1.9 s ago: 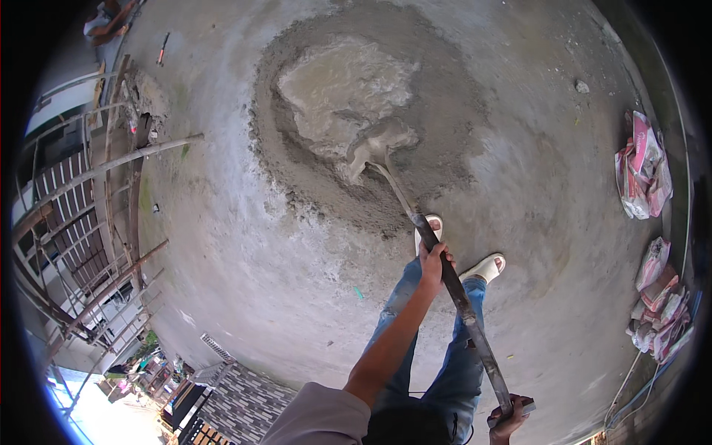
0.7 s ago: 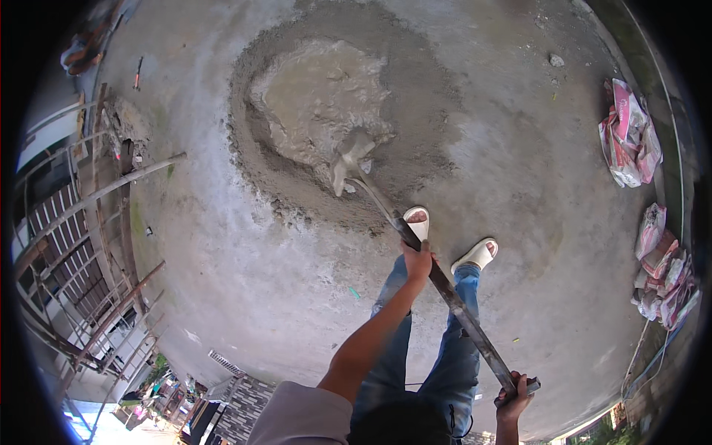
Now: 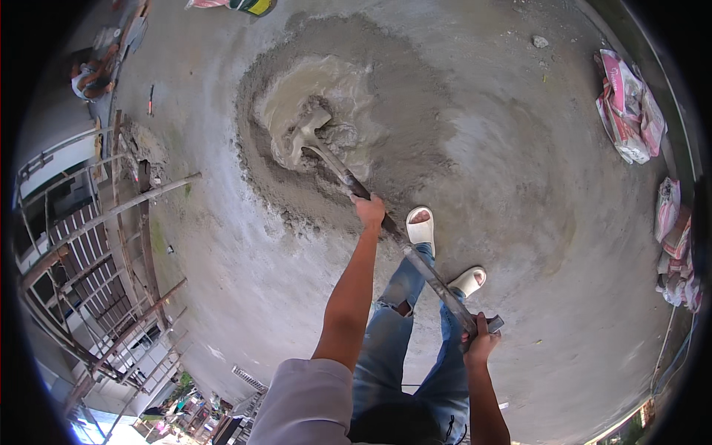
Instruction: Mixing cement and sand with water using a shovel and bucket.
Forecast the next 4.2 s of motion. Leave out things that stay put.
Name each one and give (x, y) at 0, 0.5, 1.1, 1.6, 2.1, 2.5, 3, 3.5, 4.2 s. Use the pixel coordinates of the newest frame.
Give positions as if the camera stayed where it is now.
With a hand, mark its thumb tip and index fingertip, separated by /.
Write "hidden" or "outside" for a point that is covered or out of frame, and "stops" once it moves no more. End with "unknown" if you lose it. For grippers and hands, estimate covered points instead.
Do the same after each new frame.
long-handled metal shovel: (385, 220) (387, 249) (426, 266) (409, 310) (441, 338) (394, 286) (342, 270) (427, 319) (347, 273)
left hand: (366, 193)/(343, 194) (403, 249)/(388, 247) (436, 268)/(426, 261) (394, 275)/(394, 284) (447, 314)/(444, 319) (391, 254)/(391, 259) (323, 232)/(310, 232) (421, 296)/(419, 301) (328, 242)/(329, 246)
right hand: (479, 312)/(474, 321) (477, 344)/(465, 354) (457, 353)/(449, 358) (472, 372)/(465, 364) (484, 421)/(476, 426) (466, 378)/(459, 385) (431, 342)/(425, 347) (494, 400)/(489, 405) (431, 349)/(425, 358)

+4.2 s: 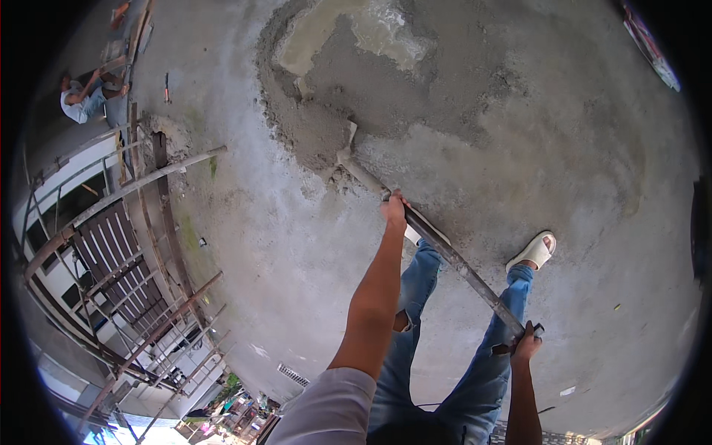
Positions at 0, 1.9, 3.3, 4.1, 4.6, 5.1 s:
long-handled metal shovel: (418, 222) (342, 178) (490, 203) (535, 204) (550, 223) (579, 191)
left hand: (391, 189)/(393, 194) (324, 146)/(299, 147) (468, 160)/(469, 169) (523, 174)/(522, 180) (539, 179)/(538, 185) (565, 160)/(563, 165)
right hand: (526, 317)/(518, 331) (435, 272)/(428, 278) (532, 366)/(534, 369) (546, 353)/(554, 335) (569, 368)/(566, 369) (646, 332)/(642, 339)

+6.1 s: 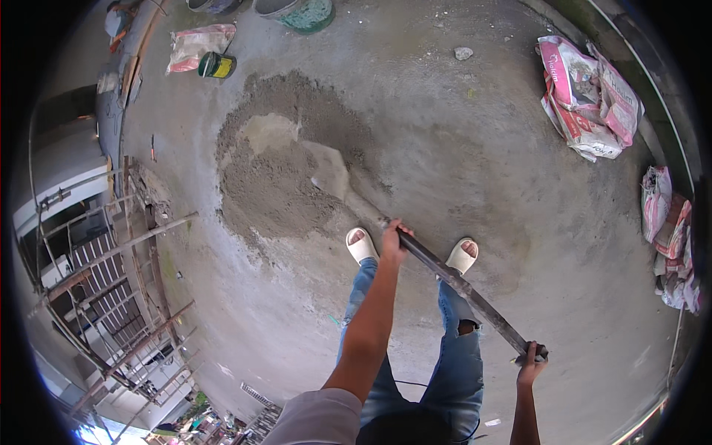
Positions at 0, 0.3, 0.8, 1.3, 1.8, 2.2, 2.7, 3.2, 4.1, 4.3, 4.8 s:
long-handled metal shovel: (412, 245) (495, 289) (404, 212) (331, 240) (424, 245) (423, 244) (415, 248) (427, 240) (471, 246) (422, 177) (302, 170)
left hand: (402, 220)/(401, 227) (493, 264)/(491, 268) (392, 187)/(393, 191) (301, 214)/(307, 220) (408, 269)/(409, 264) (382, 424)/(388, 413) (426, 415)/(427, 407) (405, 218)/(412, 221) (463, 217)/(461, 221) (415, 158)/(415, 161) (294, 155)/(298, 157)
right hand: (534, 346)/(532, 351) (578, 392)/(573, 400) (524, 303)/(522, 314) (466, 350)/(468, 337) (515, 381)/(511, 361) (525, 360)/(511, 341) (536, 335)/(518, 318) (527, 362)/(518, 341) (565, 349)/(558, 359) (552, 267)/(548, 282) (444, 274)/(458, 261)

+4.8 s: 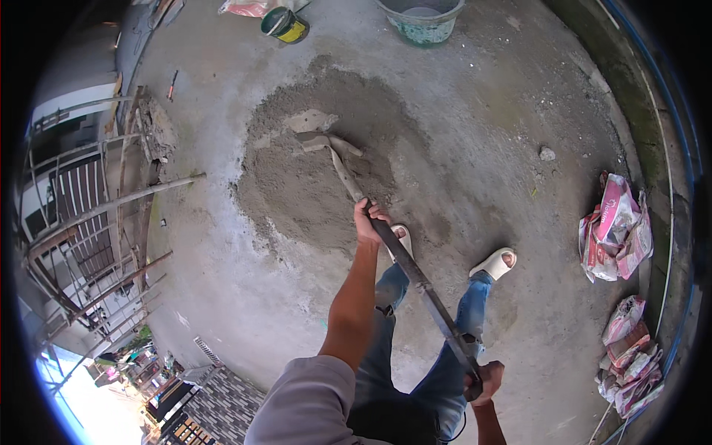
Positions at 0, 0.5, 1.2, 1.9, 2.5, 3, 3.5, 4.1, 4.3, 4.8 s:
long-handled metal shovel: (387, 237) (482, 230) (469, 170) (397, 171) (539, 157) (429, 94) (372, 141) (484, 101) (421, 81) (342, 133)
left hand: (372, 200)/(375, 205) (467, 200)/(468, 204) (453, 151)/(456, 153) (367, 156)/(374, 160) (531, 132)/(532, 136) (404, 88)/(405, 90) (340, 134)/(346, 138) (464, 83)/(467, 86) (399, 73)/(402, 73) (319, 141)/(325, 146)
right hand: (477, 375)/(488, 369) (566, 339)/(562, 344) (596, 248)/(595, 261) (568, 270)/(573, 256) (664, 241)/(659, 246) (572, 91)/(575, 101) (547, 204)/(549, 187) (624, 151)/(622, 159) (572, 77)/(575, 85) (509, 139)/(499, 127)

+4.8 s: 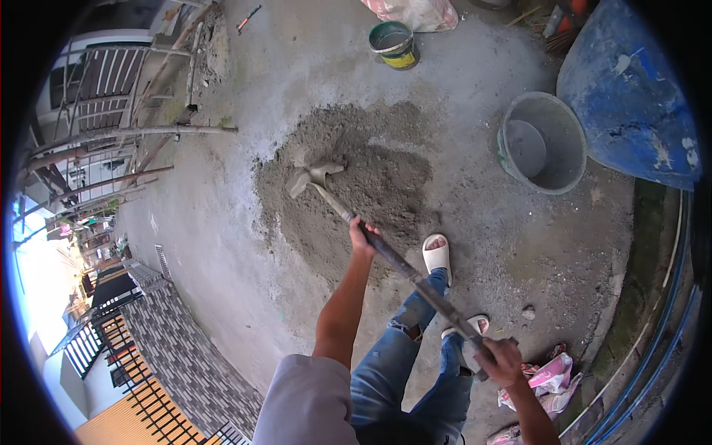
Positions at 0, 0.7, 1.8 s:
long-handled metal shovel: (380, 247) (382, 312) (385, 325)
left hand: (357, 215)/(360, 223) (389, 272)/(394, 277) (383, 297)/(382, 300)
right hand: (485, 355)/(485, 350) (446, 405)/(440, 398) (437, 405)/(431, 412)

